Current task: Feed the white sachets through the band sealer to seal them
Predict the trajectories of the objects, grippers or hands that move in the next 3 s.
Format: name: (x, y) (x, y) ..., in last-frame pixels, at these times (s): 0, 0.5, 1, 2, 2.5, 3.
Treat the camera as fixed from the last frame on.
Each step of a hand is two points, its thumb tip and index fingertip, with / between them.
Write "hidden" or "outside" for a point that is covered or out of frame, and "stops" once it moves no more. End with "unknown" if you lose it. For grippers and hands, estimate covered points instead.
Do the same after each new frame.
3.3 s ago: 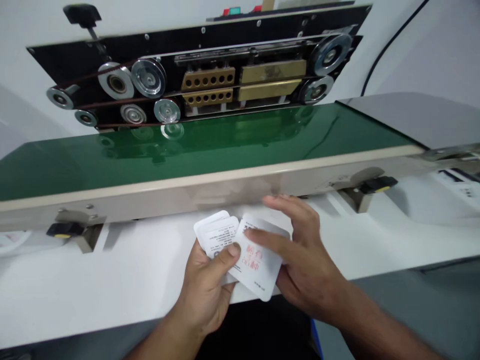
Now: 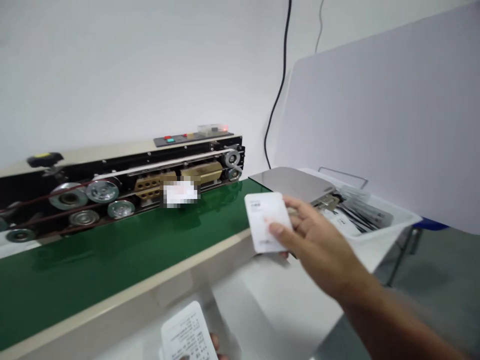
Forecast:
small stack of white sachets: hidden hidden (180, 348) outside outside (182, 355)
white sachet with red stamp: (267, 222) (251, 165) (207, 197) stops
white sachet with red stamp: hidden hidden hidden (230, 253) (249, 165) (211, 190)
right hand: (264, 220)/(266, 201) (247, 161)/(247, 165) (205, 263)/(215, 224) (234, 258)/(231, 249) (251, 164)/(251, 164) unknown

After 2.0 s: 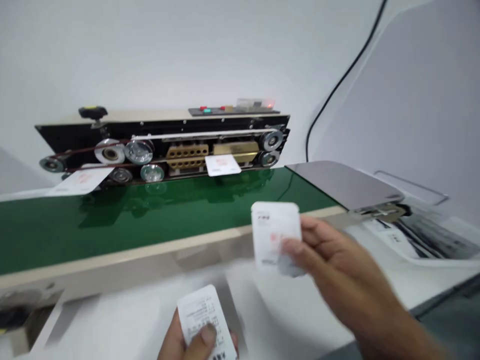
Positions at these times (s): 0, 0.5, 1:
small stack of white sachets: (205, 322) (203, 316) (201, 310)
white sachet with red stamp: (277, 237) (311, 145) (256, 167)
right hand: (272, 243)/(266, 234) (305, 147)/(305, 147) unknown

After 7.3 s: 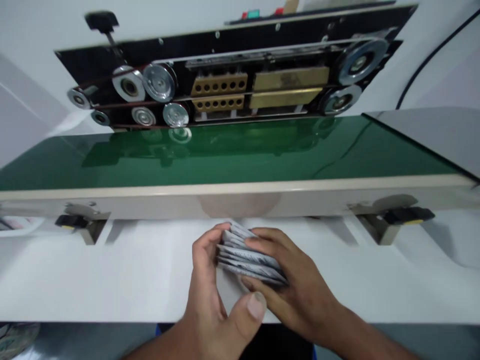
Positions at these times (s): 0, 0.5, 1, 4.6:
thick stack of white sachets: (249, 257) (229, 273) (217, 276) hidden
left hand: (254, 292)/(224, 233) (223, 287)/(230, 241) (206, 265)/(220, 274) unknown
right hand: (251, 273)/(246, 244) (240, 286)/(256, 272) (237, 270)/(243, 239) (368, 125)/(411, 84)

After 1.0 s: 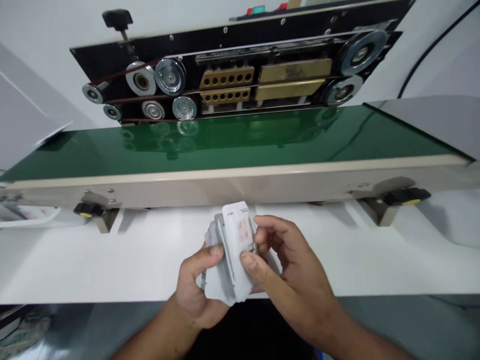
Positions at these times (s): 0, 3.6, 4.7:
right hand: (249, 250)/(253, 222) (370, 109)/(410, 70) (306, 226)/(296, 207)

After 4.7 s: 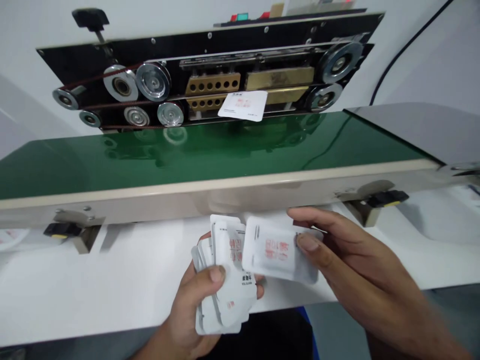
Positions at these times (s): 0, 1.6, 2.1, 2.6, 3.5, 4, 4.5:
thick stack of white sachets: (223, 277) hidden hidden (228, 276) (225, 285) (227, 279) (223, 287)
white sachet with red stamp: (280, 250) (379, 88) (377, 86) (332, 87) stops
white sachet with red stamp: hidden hidden hidden hidden (250, 248) (280, 241) (254, 287)
right hand: (297, 235)/(286, 215) (380, 89)/(388, 74) (376, 82)/(380, 80) (350, 93)/(383, 57) (266, 248)/(265, 237) (294, 233)/(294, 213) (248, 240)/(249, 213)

